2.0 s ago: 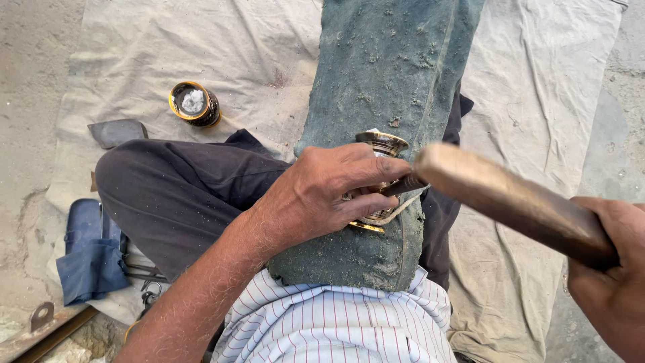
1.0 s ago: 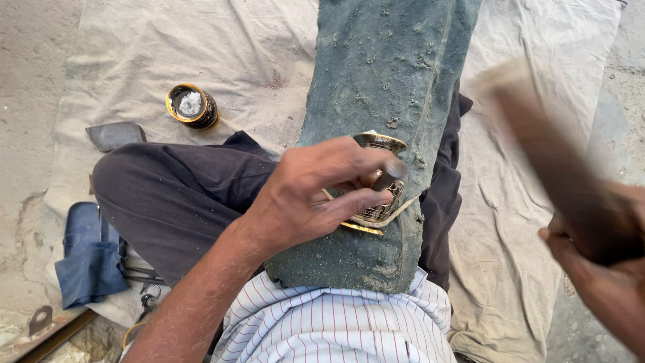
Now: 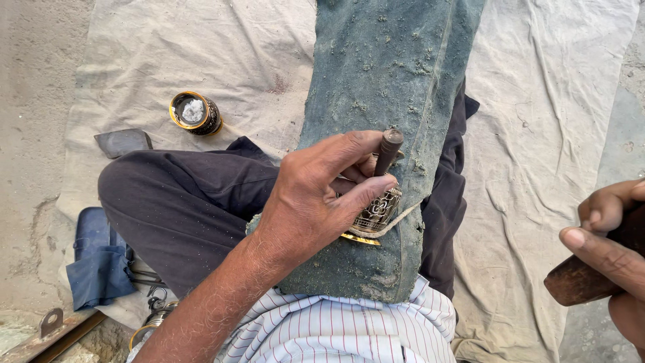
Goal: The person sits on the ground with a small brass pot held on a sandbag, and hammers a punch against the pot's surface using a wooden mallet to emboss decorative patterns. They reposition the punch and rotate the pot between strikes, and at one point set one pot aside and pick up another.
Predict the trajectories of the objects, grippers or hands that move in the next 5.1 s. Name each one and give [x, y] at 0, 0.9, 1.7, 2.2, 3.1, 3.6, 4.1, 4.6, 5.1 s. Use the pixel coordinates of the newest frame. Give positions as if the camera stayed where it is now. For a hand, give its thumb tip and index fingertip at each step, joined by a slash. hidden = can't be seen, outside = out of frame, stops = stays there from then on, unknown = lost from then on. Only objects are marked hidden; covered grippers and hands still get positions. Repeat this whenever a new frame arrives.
wooden mallet stick: [600, 267] [626, 231] [542, 236] [583, 214] outside [601, 210] outside [586, 207] [591, 189]
metal punch: [385, 159] [404, 194] [429, 225] [439, 213] [450, 202] [456, 198] [455, 193] [452, 191] [451, 182]
left hand: [391, 188]/[389, 139] [396, 220]/[418, 173] [416, 248]/[443, 209] [425, 237]/[451, 198] [433, 227]/[467, 185] [438, 223]/[469, 180] [435, 219]/[467, 171] [434, 220]/[465, 169] [432, 215]/[465, 159]
right hand: [568, 263]/[558, 248] [564, 252]/[573, 246] [568, 269]/[574, 248] [575, 267]/[583, 245] [621, 250]/[619, 227] [615, 249]/[639, 211] [618, 248]/[633, 230] [616, 238]/[635, 218] [633, 230]/outside

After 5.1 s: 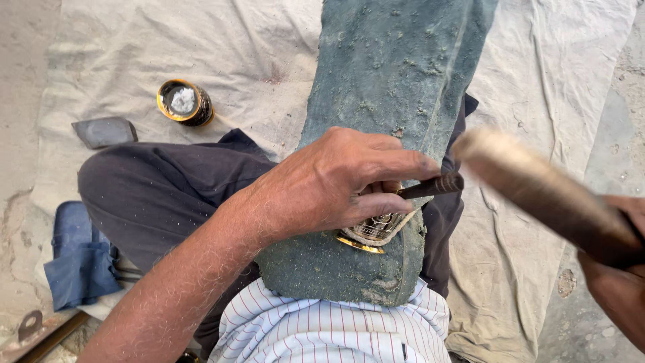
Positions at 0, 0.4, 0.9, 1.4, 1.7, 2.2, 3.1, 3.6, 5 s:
wooden mallet stick: [546, 197] [548, 203] [551, 200] [559, 200] [640, 200] [613, 262] [555, 186] [637, 175] [603, 185]
metal punch: [425, 189] [422, 187] [424, 188] [421, 192] [421, 192] [417, 180] [426, 177] [419, 176] [414, 192]
left hand: [408, 215]/[437, 171] [406, 214]/[438, 167] [406, 213]/[437, 170] [403, 214]/[432, 170] [405, 217]/[433, 174] [406, 205]/[430, 157] [411, 205]/[436, 158] [406, 205]/[434, 155] [399, 217]/[422, 171]
right hand: [576, 233]/[587, 209] [578, 245]/[588, 218] [578, 234]/[588, 212] [589, 239]/[591, 214] [593, 245]/[591, 218] [601, 227]/[618, 225] [582, 231]/[595, 215] [599, 234]/[595, 214] [569, 254]/[587, 238]

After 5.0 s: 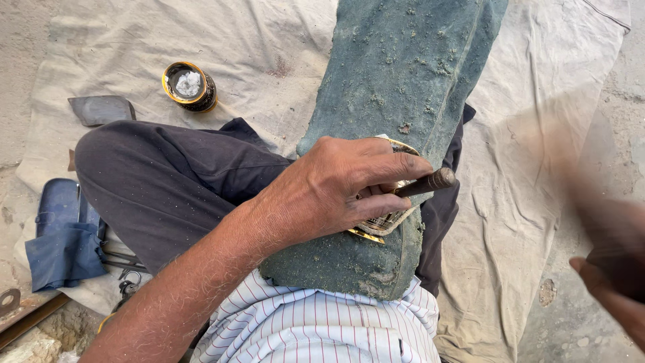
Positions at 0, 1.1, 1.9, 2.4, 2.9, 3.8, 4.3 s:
wooden mallet stick: [590, 192] [631, 183] [600, 195] [631, 212] [595, 185] [636, 262] [632, 253]
right hand: [556, 256]/[573, 242] [553, 260]/[576, 260] [561, 265]/[579, 282] [566, 258]/[590, 274] [561, 261]/[579, 263] [574, 255]/[594, 254] [558, 264]/[573, 232]

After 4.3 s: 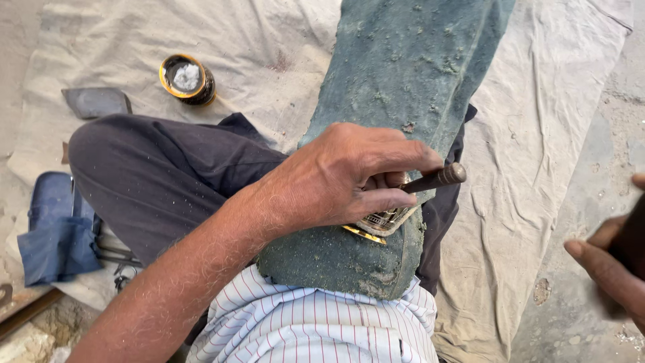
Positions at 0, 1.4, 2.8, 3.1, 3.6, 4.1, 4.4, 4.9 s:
wooden mallet stick: [629, 247] [588, 188] [482, 220] [437, 227] [433, 228] [429, 231] [473, 220] [535, 93]
metal punch: [428, 182] [427, 179] [289, 153] [209, 179] [399, 202] [377, 173] [372, 167] [374, 164]
left hand: [410, 210]/[437, 162] [412, 206]/[442, 157] [308, 173]/[294, 139] [216, 190]/[208, 168] [396, 223]/[401, 189] [380, 201]/[381, 158] [378, 196]/[374, 158] [382, 194]/[378, 144]
right hand: [556, 258]/[571, 226] [569, 261]/[582, 248] [443, 242]/[459, 217] [414, 240]/[420, 221] [408, 241]/[415, 224] [405, 246]/[412, 227] [437, 241]/[449, 214] [542, 186]/[555, 157]

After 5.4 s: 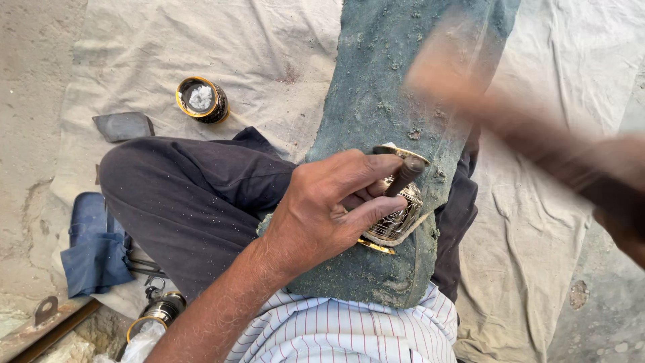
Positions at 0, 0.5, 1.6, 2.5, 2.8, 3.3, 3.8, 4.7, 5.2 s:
wooden mallet stick: [534, 136] [631, 279] outside [491, 243] [511, 214] [488, 214] [453, 203] [466, 145] [471, 139]
metal punch: [400, 179] [401, 183] [410, 188] [414, 190] [412, 207] [384, 210] [378, 210] [375, 202] [380, 202]
left hand: [401, 208]/[401, 164] [398, 209]/[406, 164] [402, 216]/[416, 170] [410, 216]/[417, 178] [405, 227]/[414, 191] [392, 219]/[395, 190] [381, 217]/[381, 182] stops
right hand: [565, 208]/[574, 178] [626, 203]/[627, 201] [590, 244]/[607, 238] [421, 268]/[430, 255] [455, 268]/[471, 248] [492, 265]/[513, 236] [519, 243]/[523, 199] [520, 234]/[523, 189] [516, 228]/[527, 182]

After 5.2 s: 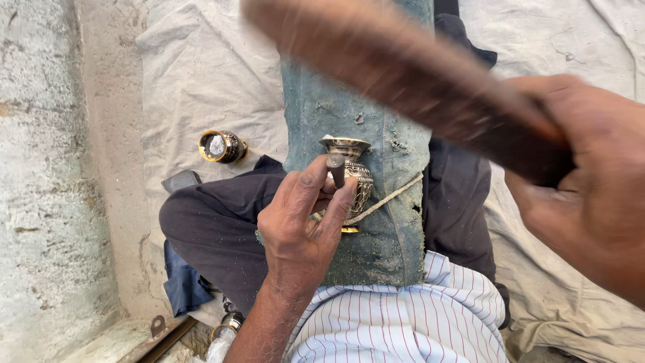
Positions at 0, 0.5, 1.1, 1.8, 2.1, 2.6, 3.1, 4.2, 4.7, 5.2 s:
wooden mallet stick: [413, 81] [447, 110] [534, 89] [495, 176] [554, 130] [514, 186] [571, 122] [485, 158] [545, 121] [604, 131]
metal punch: [338, 174] [341, 172] [352, 173] [363, 182] [370, 182] [373, 188] [375, 182] stops
left hand: [350, 185]/[332, 154] [355, 183]/[339, 153] [362, 185]/[345, 148] [368, 194]/[361, 154] [373, 200]/[370, 160] [373, 206]/[373, 164] [373, 202]/[375, 162] [372, 202]/[372, 163] [369, 199]/[371, 157] [367, 199]/[368, 157]
right hand: [507, 162]/[492, 105] [558, 176]/[528, 123] [546, 174]/[538, 125] [565, 201]/[563, 163] [580, 207]/[578, 175] [598, 200]/[582, 186] [576, 206]/[575, 169] [548, 200]/[545, 153] [576, 200]/[575, 158] [604, 218]/[610, 178]

